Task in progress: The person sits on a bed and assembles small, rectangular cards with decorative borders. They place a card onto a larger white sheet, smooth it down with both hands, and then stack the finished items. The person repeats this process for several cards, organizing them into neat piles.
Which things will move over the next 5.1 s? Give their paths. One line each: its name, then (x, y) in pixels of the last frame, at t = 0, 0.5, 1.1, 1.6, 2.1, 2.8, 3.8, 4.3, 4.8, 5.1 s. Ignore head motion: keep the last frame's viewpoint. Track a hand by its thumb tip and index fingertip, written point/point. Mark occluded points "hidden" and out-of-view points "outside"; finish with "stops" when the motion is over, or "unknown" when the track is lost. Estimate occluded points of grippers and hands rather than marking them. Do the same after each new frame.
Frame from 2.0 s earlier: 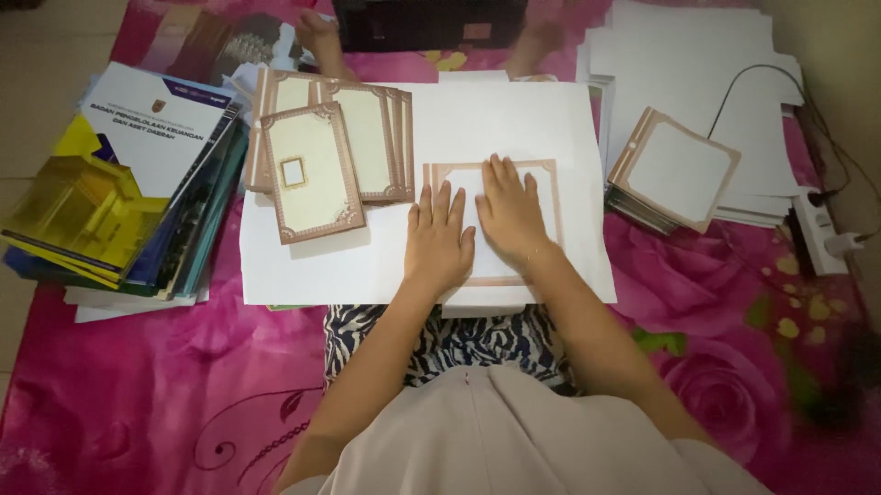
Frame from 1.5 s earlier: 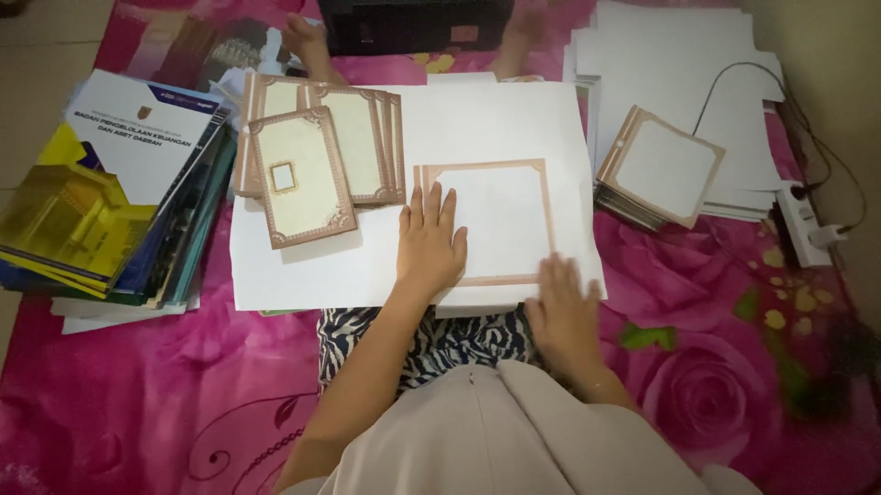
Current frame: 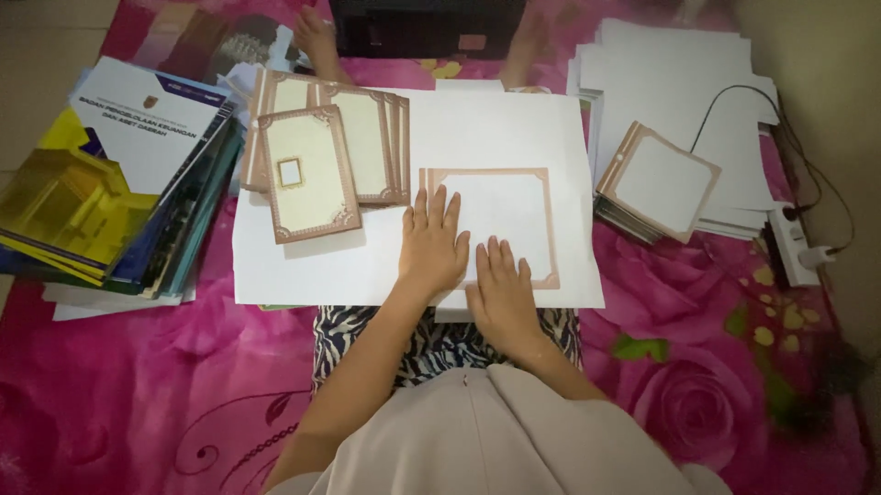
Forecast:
right hand: (472, 283)/(479, 246) (482, 256)/(487, 221) (478, 225)/(484, 193) (527, 307)/(552, 272) (482, 202)/(491, 173) (479, 219)/(486, 187) (480, 268)/(487, 233) (490, 285)/(492, 248) (492, 285)/(500, 251) (479, 215)/(487, 186)

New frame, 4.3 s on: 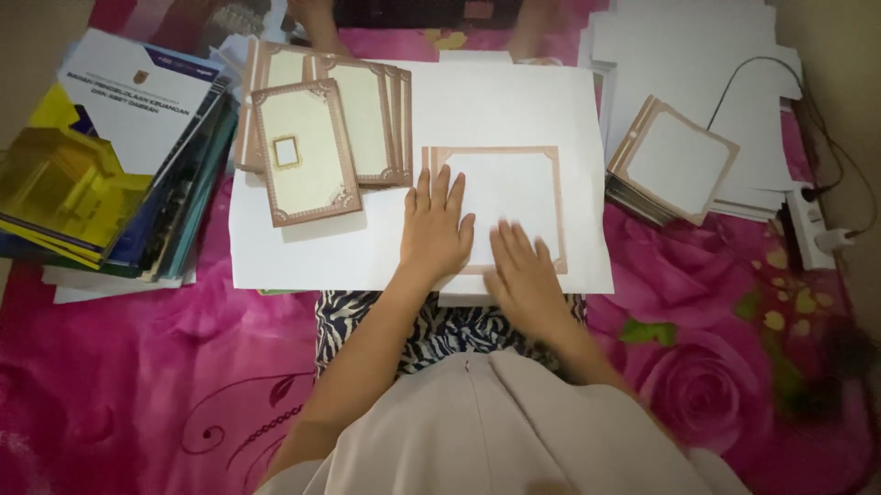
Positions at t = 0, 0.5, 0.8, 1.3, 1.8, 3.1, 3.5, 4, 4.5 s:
left hand: (471, 216)/(459, 179) (470, 216)/(460, 180) (470, 215)/(459, 178) (469, 216)/(459, 178) (468, 216)/(457, 180) (468, 215)/(453, 177) (470, 219)/(447, 179) (509, 168)/(498, 132) (512, 215)/(502, 173)
right hand: (490, 268)/(493, 230) (492, 268)/(501, 234) (479, 197)/(488, 167) (475, 209)/(485, 175) (480, 272)/(486, 234) (501, 286)/(510, 247) (529, 219)/(548, 185) (526, 213)/(538, 182) (525, 213)/(533, 181)

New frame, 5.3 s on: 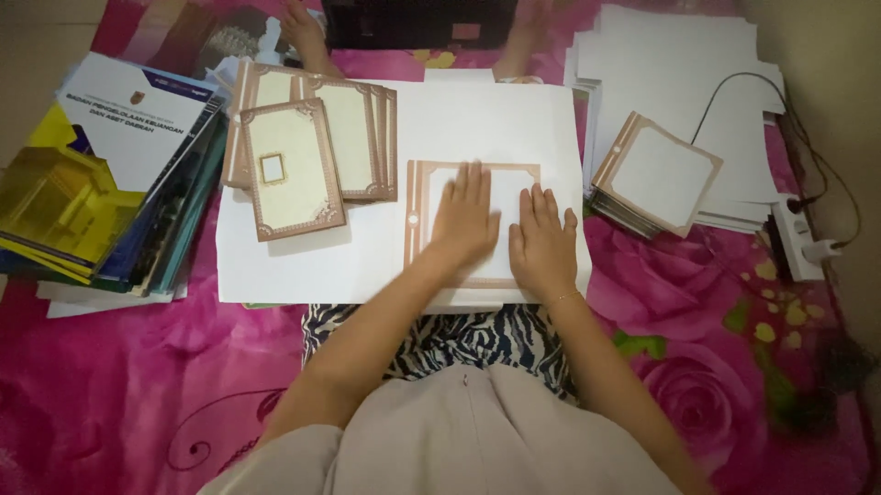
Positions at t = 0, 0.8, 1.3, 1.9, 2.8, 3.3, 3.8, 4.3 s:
left hand: (498, 212)/(485, 171) (492, 298)/(490, 252) (494, 268)/(488, 222) (505, 269)/(498, 225) (494, 207)/(483, 164) (497, 198)/(488, 160) (440, 319)/(427, 268) (507, 218)/(499, 176)

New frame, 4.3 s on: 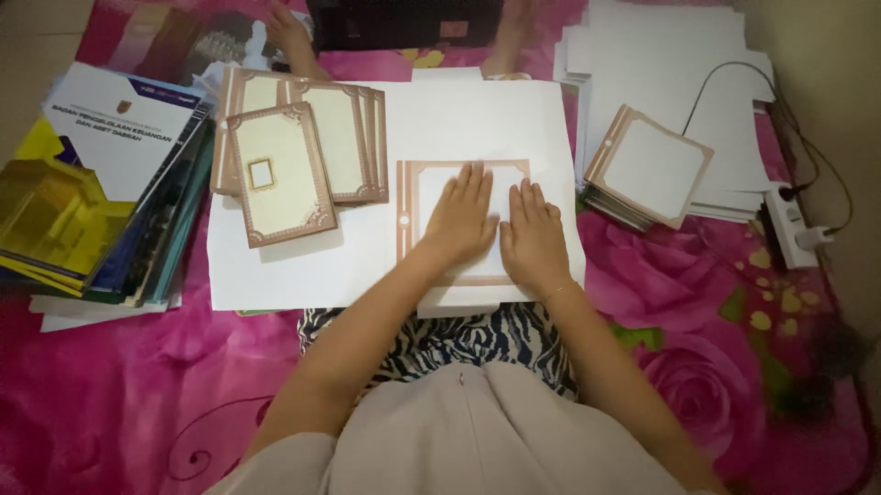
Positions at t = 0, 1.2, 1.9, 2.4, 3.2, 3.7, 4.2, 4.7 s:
left hand: (496, 216)/(487, 174) (491, 215)/(475, 171) (496, 240)/(486, 194) (453, 310)/(434, 263) (489, 222)/(482, 180) (493, 276)/(487, 231) (490, 293)/(487, 247) (495, 238)/(484, 197)

